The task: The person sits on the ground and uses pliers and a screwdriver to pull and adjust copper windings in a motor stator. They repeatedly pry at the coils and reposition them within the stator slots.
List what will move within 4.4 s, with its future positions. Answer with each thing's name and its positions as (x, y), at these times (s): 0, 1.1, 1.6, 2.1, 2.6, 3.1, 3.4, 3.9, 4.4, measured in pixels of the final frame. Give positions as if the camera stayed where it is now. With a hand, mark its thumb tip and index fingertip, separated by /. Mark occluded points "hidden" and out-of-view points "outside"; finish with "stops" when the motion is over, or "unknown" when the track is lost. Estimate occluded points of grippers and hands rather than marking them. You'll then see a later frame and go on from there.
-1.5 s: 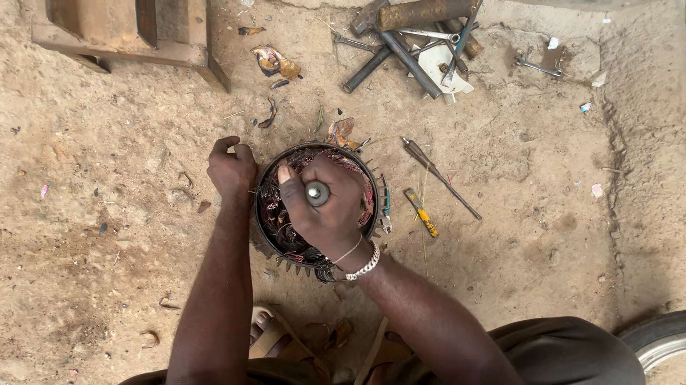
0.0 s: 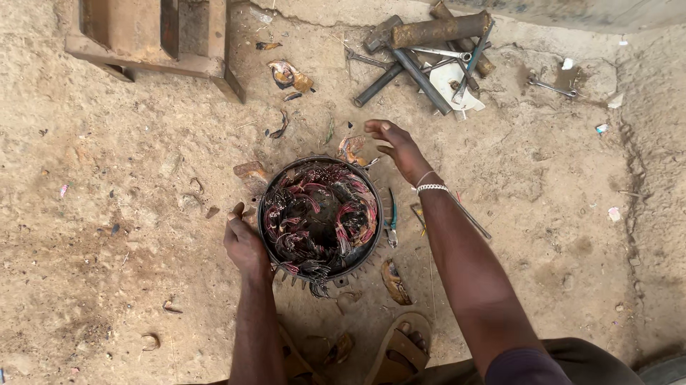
teal-handled cutting pliers: (391, 221) hidden hidden (467, 194) (392, 215) (382, 215) stops
left hand: (232, 216)/(242, 207) (248, 164)/(250, 166) (254, 165)/(249, 160) (348, 136)/(324, 99) (385, 163)/(384, 158) (395, 157)/(391, 155) (397, 160)/(393, 152) (413, 185)/(397, 165) (406, 247)/(399, 165)
right hand: (383, 131)/(369, 131) (423, 184)/(418, 184) (394, 230)/(404, 214) (472, 197)/(462, 199) (420, 229)/(424, 224) (388, 233)/(396, 234) (388, 234)/(395, 235) (372, 226)/(382, 219) (387, 196)/(414, 165)

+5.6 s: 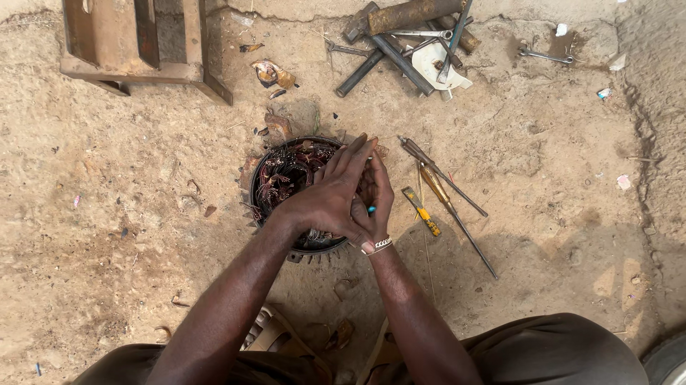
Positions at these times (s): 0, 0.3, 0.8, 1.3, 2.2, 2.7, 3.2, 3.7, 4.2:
teal-handled cutting pliers: (370, 201) (370, 186) (362, 172) (365, 176) (384, 185) (386, 183) (367, 186) (368, 182) (401, 192)
left hand: (369, 247)/(366, 140) (387, 228)/(363, 131) (385, 200)/(360, 130) (382, 203)/(369, 127) (340, 203)/(339, 194) (320, 203)/(331, 201) (316, 203)/(325, 190) (323, 202)/(328, 193) (324, 208)/(325, 189)
right hand: (353, 184)/(369, 153) (361, 164)/(365, 145) (355, 155)/(358, 145) (349, 154)/(353, 154) (404, 161)/(409, 177) (400, 185)/(426, 147) (360, 191)/(372, 154) (390, 165)/(384, 148) (451, 157)/(432, 172)

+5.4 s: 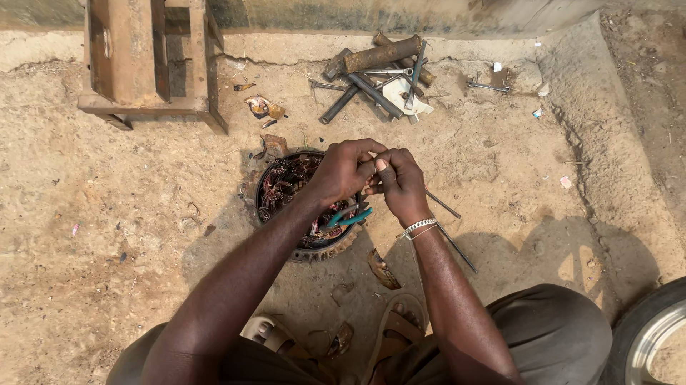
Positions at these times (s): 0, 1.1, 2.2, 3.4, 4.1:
teal-handled cutting pliers: (345, 219) (404, 202) (353, 187) (368, 183) hidden
left hand: (377, 165)/(384, 156) (366, 194)/(369, 167) (362, 157)/(368, 141) (391, 199)/(365, 145) (376, 222)/(352, 135)
right hand: (377, 161)/(372, 165) (416, 191)/(413, 195) (370, 207)/(372, 204) (362, 205)/(361, 196) (342, 181)/(355, 153)

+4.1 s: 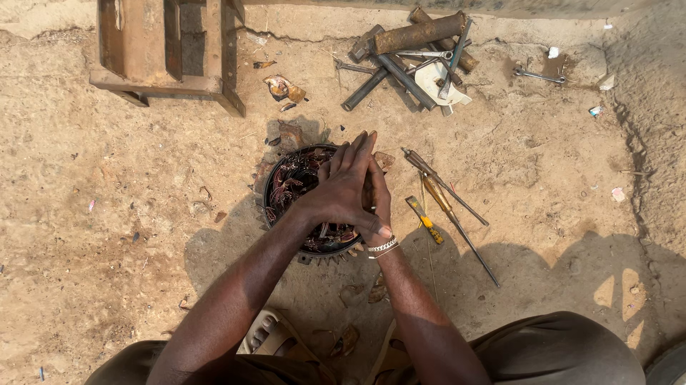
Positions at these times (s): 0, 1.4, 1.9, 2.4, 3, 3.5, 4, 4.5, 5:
teal-handled cutting pliers: hidden (356, 181) (402, 185) (370, 189) (363, 182) (370, 187) (367, 190) (373, 200) (369, 197)
left hand: (383, 236)/(366, 137) (383, 206)/(364, 159) (339, 202)/(340, 198) (335, 204)/(336, 198) (303, 231)/(310, 221) (365, 162)/(374, 150) (359, 162)/(371, 153) (392, 182)/(383, 168) (390, 217)/(376, 156)
right hand: (351, 185)/(368, 155) (347, 166)/(350, 167) (418, 149)/(435, 159) (378, 173)/(380, 166) (379, 184)/(381, 150) (378, 198)/(380, 202) (371, 198)/(372, 210) (374, 207)/(375, 207) (368, 189)/(381, 162)

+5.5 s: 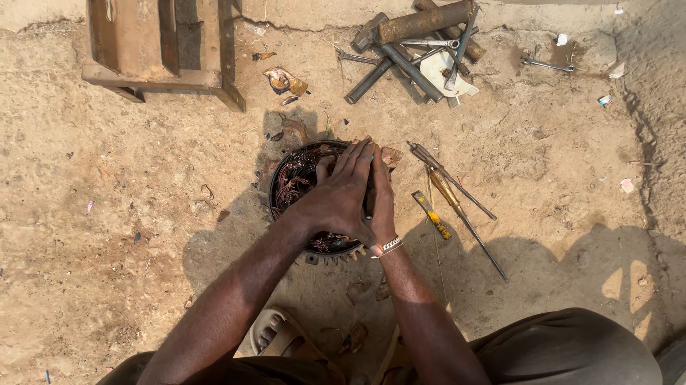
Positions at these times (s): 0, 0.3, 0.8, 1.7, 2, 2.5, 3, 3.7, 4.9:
motor stator with copper windings: (324, 199) (324, 199) (324, 199) (320, 189) (324, 192) (319, 194) (324, 195) (311, 205) (313, 208)
teal-handled cutting pliers: (373, 184) (374, 181) (404, 181) (448, 180) (422, 189) (391, 192) (406, 211) stops
long screwdriver with amber handle: (461, 214) (461, 214) (461, 214) (461, 214) (461, 214) (461, 214) (468, 215) (472, 221) (489, 244)
left hand: (369, 247)/(365, 144) (380, 236)/(372, 144) (363, 253)/(377, 143) (340, 205)/(340, 198) (334, 196)/(337, 193) (282, 259)/(271, 255) (298, 255)/(319, 213) (291, 240)/(307, 188) (304, 247)/(318, 209)
right hand: (366, 173)/(378, 144) (356, 171)/(365, 160) (343, 173)/(351, 173) (458, 140)/(453, 157) (405, 182)/(411, 189) (379, 204)/(389, 181) (446, 196)/(453, 184) (548, 198)/(521, 205) (569, 206)/(556, 226)

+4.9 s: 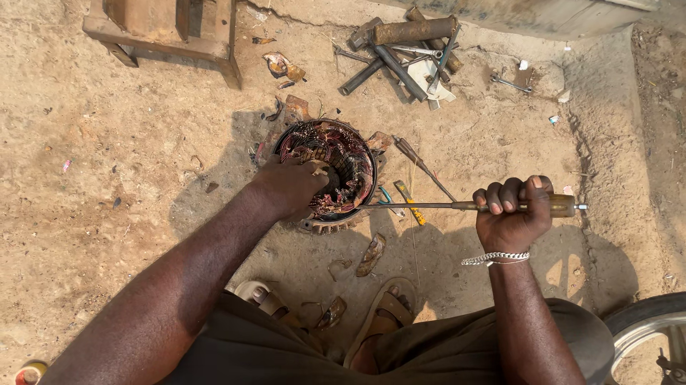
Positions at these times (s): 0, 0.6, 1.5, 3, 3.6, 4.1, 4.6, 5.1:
long screwdriver with amber handle: (477, 205) (472, 210) (266, 98) (389, 286) (365, 120) (399, 168) (430, 194) (429, 214)
left hand: (307, 214)/(321, 182) (303, 218)/(320, 184) (287, 199)/(284, 174) (327, 176)/(331, 159) (285, 116)/(255, 123) (285, 133)/(248, 117) (338, 191)/(336, 172) (340, 250)/(340, 240)
right hand: (535, 177)/(524, 195) (524, 197)/(513, 212) (228, 103)/(242, 101) (389, 338)/(392, 327) (337, 112)/(347, 124) (365, 150)/(380, 170) (405, 187)/(411, 176) (407, 205)/(408, 190)

